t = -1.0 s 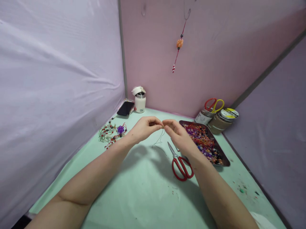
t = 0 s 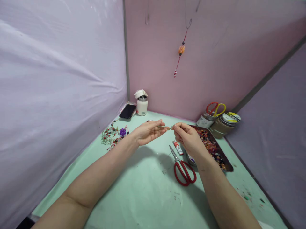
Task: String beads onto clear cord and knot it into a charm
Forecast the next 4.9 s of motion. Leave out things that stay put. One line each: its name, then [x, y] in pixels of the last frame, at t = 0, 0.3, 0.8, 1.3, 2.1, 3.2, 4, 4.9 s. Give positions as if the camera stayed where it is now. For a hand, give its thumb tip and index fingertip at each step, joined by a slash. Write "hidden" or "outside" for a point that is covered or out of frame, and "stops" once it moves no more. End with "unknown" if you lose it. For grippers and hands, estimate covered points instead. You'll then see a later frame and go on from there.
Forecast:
thin pale green cord: [165, 127] [168, 128] [171, 126] [169, 124] [183, 117] [159, 160] [144, 157] [163, 166]
small amber bead: [168, 128] [170, 128] [168, 126] [165, 123] [161, 115] [139, 155] stops
left hand: [162, 121]/[164, 124] [163, 129]/[164, 125] [161, 123]/[161, 121] [157, 119]/[158, 116] [152, 114]/[152, 111] [132, 149]/[134, 152] [164, 159]/[168, 157] [161, 165]/[163, 167]
right hand: [173, 125]/[174, 131] [175, 124]/[174, 130] [175, 124]/[175, 130] [175, 126]/[179, 131] [218, 118]/[217, 122] [193, 168]/[191, 172] [165, 165]/[165, 169] [168, 165]/[167, 169]

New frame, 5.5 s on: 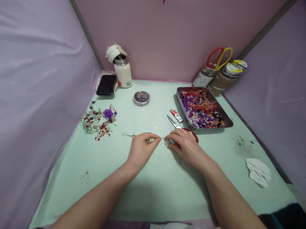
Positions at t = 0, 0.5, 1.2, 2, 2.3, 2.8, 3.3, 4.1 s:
thin pale green cord: [161, 138] [156, 141] [156, 142] [139, 135] [139, 136] [140, 136] stops
left hand: [159, 139]/[161, 140] [159, 140]/[162, 142] [160, 140]/[161, 142] [159, 141]/[160, 143] [159, 141]/[160, 144] [160, 142]/[161, 144] [159, 142]/[160, 144] [163, 144]/[161, 137]
right hand: [170, 144]/[166, 140] [170, 139]/[168, 138] [167, 139]/[167, 138] [166, 139]/[165, 138] stops

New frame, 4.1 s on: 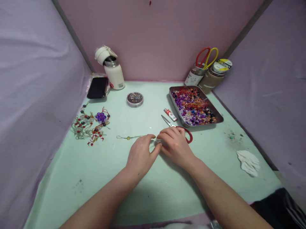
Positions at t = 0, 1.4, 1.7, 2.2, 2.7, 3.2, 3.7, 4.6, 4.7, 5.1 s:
thin pale green cord: [137, 137] [156, 139] [162, 131] [160, 129] [161, 133] [161, 127] [159, 132] [166, 137] [166, 137] [168, 136]
small amber bead: [128, 138] [128, 138] [131, 137] [134, 136] [138, 136] [133, 133] [131, 139] stops
clear bead: [157, 140] [158, 137] [151, 134] [140, 134] [142, 136] [138, 134] [136, 138] stops
left hand: [158, 144]/[156, 138] [159, 135]/[159, 138] [152, 137]/[152, 135] [139, 136]/[141, 135] [136, 137]/[139, 133] [129, 133]/[131, 136] [125, 138]/[128, 142] [167, 132]/[167, 135] [166, 134]/[167, 135] [167, 137]/[168, 139]
right hand: [160, 141]/[158, 140] [160, 138]/[160, 140] [182, 125]/[180, 128] [197, 118]/[195, 119] [199, 117]/[198, 118] [204, 118]/[203, 118] [199, 121]/[198, 122] [170, 136]/[170, 141] stops

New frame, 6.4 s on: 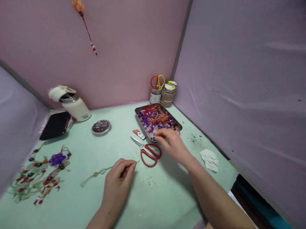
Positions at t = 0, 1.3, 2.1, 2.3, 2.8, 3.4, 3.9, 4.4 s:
small amber bead: hidden [143, 149] [137, 158] [137, 159] stops
right hand: [155, 136]/[155, 138] [144, 150]/[143, 146] [138, 160]/[138, 157] [138, 160]/[137, 158] [139, 160]/[137, 159] [138, 161]/[136, 159] [138, 162]/[136, 160] [139, 162]/[136, 157]

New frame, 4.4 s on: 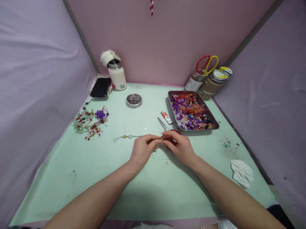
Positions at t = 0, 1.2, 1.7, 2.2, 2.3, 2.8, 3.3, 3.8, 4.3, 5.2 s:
thin pale green cord: [136, 136] [157, 141] [157, 140] [160, 142] [160, 142] [135, 137] [136, 136] [135, 137] [136, 140] [135, 140]
small amber bead: [161, 139] [158, 135] [157, 134] [158, 137] [158, 138] [160, 139] [160, 139] [161, 142] [161, 144] [162, 139]
left hand: [160, 140]/[161, 139] [159, 135]/[158, 135] [158, 133]/[159, 134] [159, 133]/[157, 135] [159, 132]/[156, 136] [160, 136]/[158, 138] [159, 134]/[158, 138] [163, 139]/[161, 145] [162, 145]/[161, 147] [165, 140]/[162, 146]
right hand: [163, 140]/[162, 135] [169, 136]/[169, 140] [167, 137]/[166, 140] [165, 139]/[166, 142] [165, 139]/[165, 142] [162, 141]/[160, 139] [163, 140]/[160, 140] [163, 141]/[161, 141] [162, 143]/[160, 143] [164, 139]/[162, 137]

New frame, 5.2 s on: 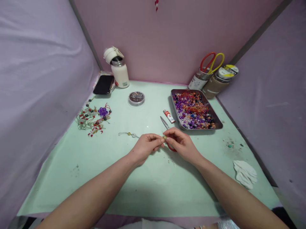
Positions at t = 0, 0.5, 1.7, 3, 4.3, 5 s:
thin pale green cord: [138, 137] [159, 139] [157, 139] [162, 136] [161, 138] [164, 143]
small amber bead: [164, 137] [158, 128] [155, 126] [160, 131] [162, 134] [163, 135]
left hand: [167, 138]/[165, 144] [160, 129]/[161, 132] [158, 128]/[158, 131] [163, 133]/[161, 136] [162, 136]/[163, 138] [159, 137]/[163, 138]

